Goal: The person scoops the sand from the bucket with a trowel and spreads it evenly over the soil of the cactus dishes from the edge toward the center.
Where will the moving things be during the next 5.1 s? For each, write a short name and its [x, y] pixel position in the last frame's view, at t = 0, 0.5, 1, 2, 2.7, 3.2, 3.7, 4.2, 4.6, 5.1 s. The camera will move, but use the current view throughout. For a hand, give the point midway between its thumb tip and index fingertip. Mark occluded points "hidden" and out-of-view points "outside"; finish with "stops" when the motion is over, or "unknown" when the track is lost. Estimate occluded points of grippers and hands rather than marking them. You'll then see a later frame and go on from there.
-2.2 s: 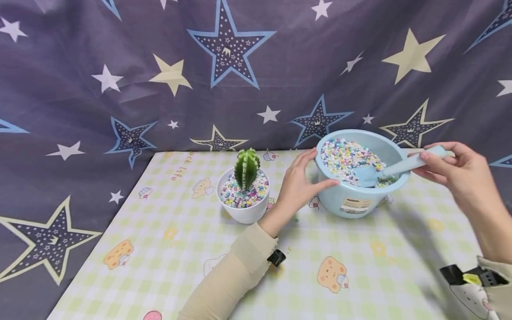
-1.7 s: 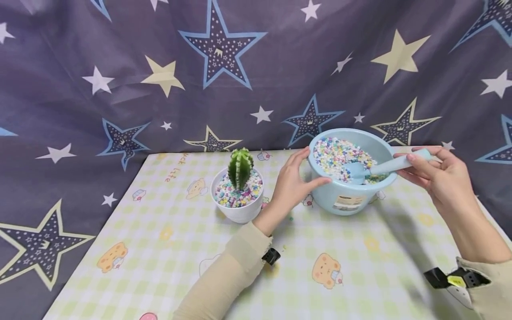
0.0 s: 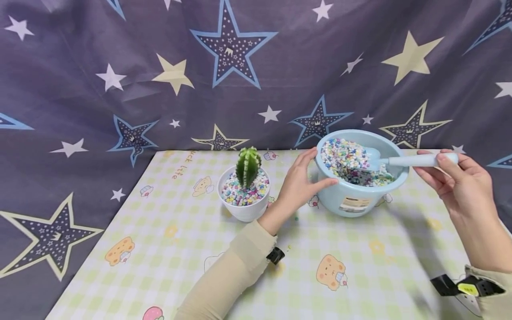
light blue plastic trowel: [392, 161] [397, 156] [393, 153] [372, 149] [342, 153] [329, 156] [319, 159] [307, 164] [300, 166] [295, 167]
left hand: [319, 163] [320, 157] [324, 148] [238, 132] [212, 148] [214, 164] [218, 178] [223, 186] stops
right hand: [428, 156] [434, 151] [433, 145] [408, 140] [374, 143] [359, 146] [348, 147] [334, 147] [323, 147] [316, 145]

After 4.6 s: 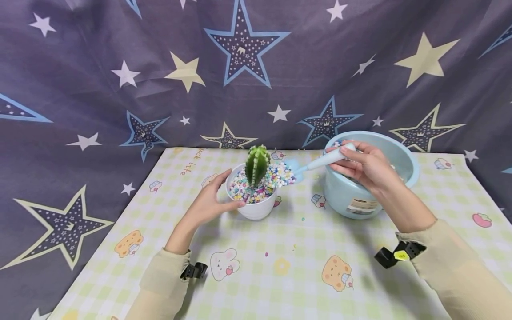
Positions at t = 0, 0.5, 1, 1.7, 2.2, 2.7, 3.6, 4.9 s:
light blue plastic trowel: [309, 166] [304, 166] [306, 165] [300, 166] [297, 166] [296, 167] [293, 168] [286, 169]
right hand: [332, 148] [326, 145] [327, 144] [318, 143] [317, 142] [315, 140] [310, 141] [295, 141]

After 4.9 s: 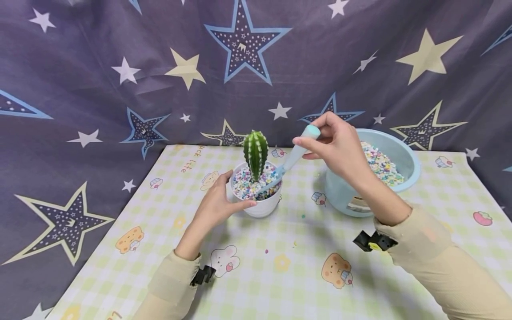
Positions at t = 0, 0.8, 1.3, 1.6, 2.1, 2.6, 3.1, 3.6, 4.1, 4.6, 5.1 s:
light blue plastic trowel: [286, 166] [304, 161] [318, 152] [331, 146] [357, 141] [379, 140] [396, 139] [406, 140] [412, 144] [423, 146] [430, 149]
left hand: [237, 184] [236, 184] [233, 171] [234, 157] [246, 143] [263, 137] [281, 138] [304, 146] [319, 153] [326, 157] [328, 160]
right hand: [296, 138] [312, 132] [332, 124] [352, 120] [384, 118] [412, 118] [431, 119] [444, 119] [452, 124] [460, 121] [454, 113]

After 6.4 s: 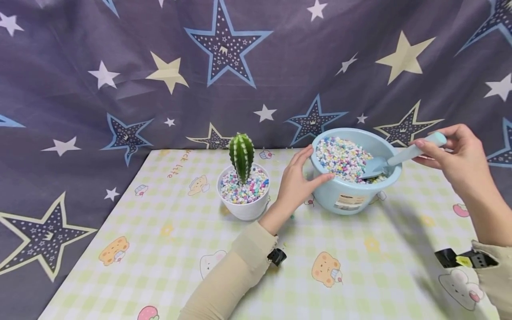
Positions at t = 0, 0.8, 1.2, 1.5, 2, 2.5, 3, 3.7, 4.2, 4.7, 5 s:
light blue plastic trowel: [398, 159] [390, 161] [387, 162] [387, 161] [387, 161] [391, 160] [394, 154] [385, 149] [370, 150] [352, 150] [343, 153]
right hand: [413, 139] [412, 146] [417, 149] [416, 150] [416, 151] [425, 152] [430, 145] [421, 139] [402, 139] [384, 139] [373, 140]

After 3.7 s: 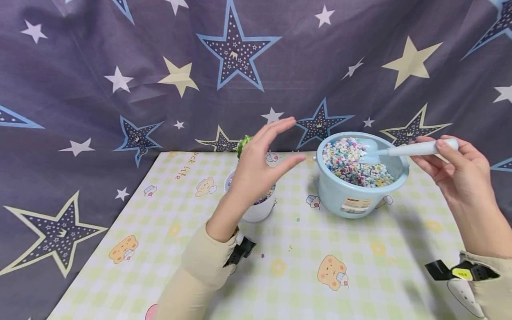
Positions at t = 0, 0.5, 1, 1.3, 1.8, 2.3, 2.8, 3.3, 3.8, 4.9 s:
light blue plastic trowel: [392, 152] [377, 152] [359, 153] [350, 155] [332, 159] [314, 166] [303, 169] [300, 170] [297, 169] [293, 168]
cactus in white pot: [258, 202] [258, 202] [258, 202] [258, 202] [258, 202] [252, 190] stops
left hand: [293, 139] [246, 132] [222, 144] [220, 154] [229, 177] [232, 186] stops
right hand: [428, 142] [410, 142] [391, 141] [380, 143] [362, 146] [341, 149] [327, 150] [320, 148] [318, 143] [312, 143]

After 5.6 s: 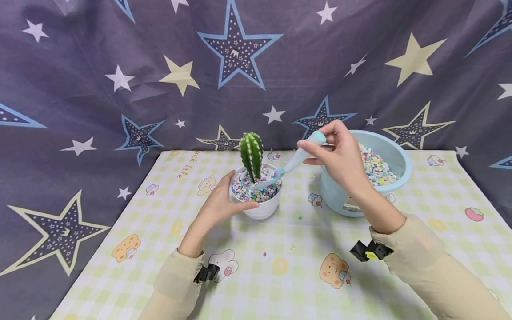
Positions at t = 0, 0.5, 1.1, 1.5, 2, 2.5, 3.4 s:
light blue plastic trowel: [288, 167] [290, 167] [302, 166] [302, 163] [328, 140] [406, 123] [394, 134]
right hand: [301, 140] [300, 139] [313, 137] [310, 134] [359, 114] [434, 93] [396, 102]

